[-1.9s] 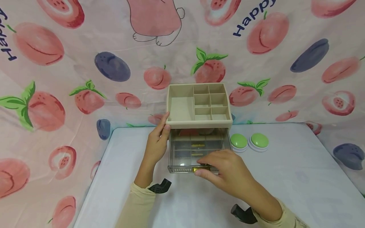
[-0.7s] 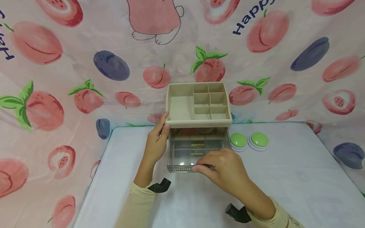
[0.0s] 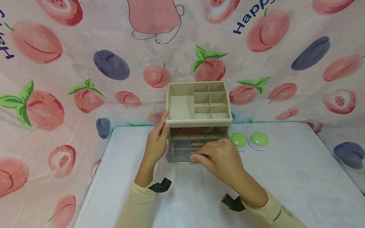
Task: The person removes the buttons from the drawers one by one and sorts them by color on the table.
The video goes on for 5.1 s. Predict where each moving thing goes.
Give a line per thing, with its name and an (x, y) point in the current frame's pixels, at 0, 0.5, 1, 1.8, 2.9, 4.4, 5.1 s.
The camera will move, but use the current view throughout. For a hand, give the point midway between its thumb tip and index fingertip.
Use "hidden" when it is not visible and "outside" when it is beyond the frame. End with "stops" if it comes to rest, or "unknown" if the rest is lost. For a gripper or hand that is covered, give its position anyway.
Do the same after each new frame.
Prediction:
clear gray drawer with gold handle: (197, 145) (197, 141) (196, 141) (197, 138) (200, 137) (199, 135) (199, 133)
right hand: (194, 157) (194, 148) (194, 146) (195, 140) (201, 150) (202, 139) (201, 134)

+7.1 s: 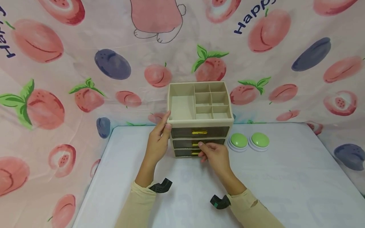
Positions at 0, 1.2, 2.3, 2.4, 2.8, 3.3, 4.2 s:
clear gray drawer with gold handle: (198, 144) (200, 152) (201, 155) stops
right hand: (200, 147) (202, 163) (203, 173) (203, 173) (203, 176) (204, 179) (209, 176)

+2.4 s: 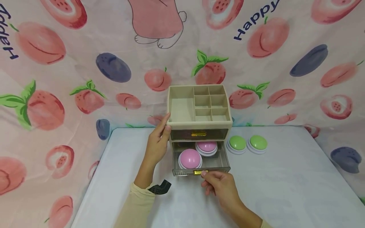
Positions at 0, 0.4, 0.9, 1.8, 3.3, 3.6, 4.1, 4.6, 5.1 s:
right hand: (202, 176) (202, 179) (203, 181) (208, 178) (185, 161) (184, 163) (184, 163) (184, 161) (187, 156)

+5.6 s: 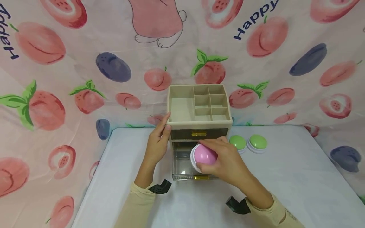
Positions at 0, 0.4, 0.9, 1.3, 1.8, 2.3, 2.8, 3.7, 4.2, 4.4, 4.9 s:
pink button with white base: (204, 158) (221, 159) (246, 153) (248, 154) (246, 158) (245, 160) stops
right hand: (199, 152) (217, 153) (241, 147) (244, 149) (243, 153) (242, 156) (242, 157) (241, 158) (243, 154) (242, 151) (231, 150)

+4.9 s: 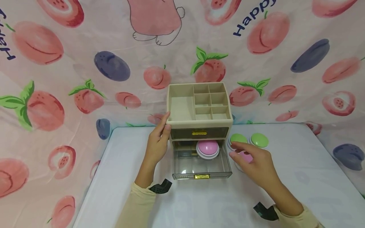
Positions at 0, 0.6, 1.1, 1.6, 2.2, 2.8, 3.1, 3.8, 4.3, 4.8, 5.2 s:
pink button with white base: (208, 149) (208, 149) (207, 149) (207, 149) (204, 157) (204, 158) (203, 157) (203, 156) (209, 156) (226, 156) (251, 151)
right hand: (232, 149) (213, 149) (204, 147) (202, 147) (200, 154) (200, 157) (200, 157) (200, 155) (206, 155) (222, 154) (247, 150)

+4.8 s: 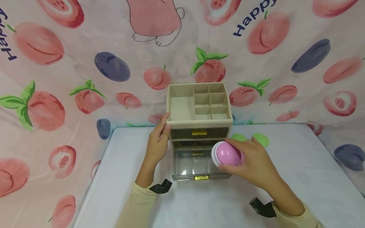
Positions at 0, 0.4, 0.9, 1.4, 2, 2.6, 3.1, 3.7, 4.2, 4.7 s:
pink button with white base: (226, 156) (251, 152) (272, 154) (271, 159) (268, 160) stops
right hand: (222, 154) (247, 150) (269, 152) (269, 157) (266, 158) (266, 158) (266, 158) (266, 158) (261, 153) (245, 153)

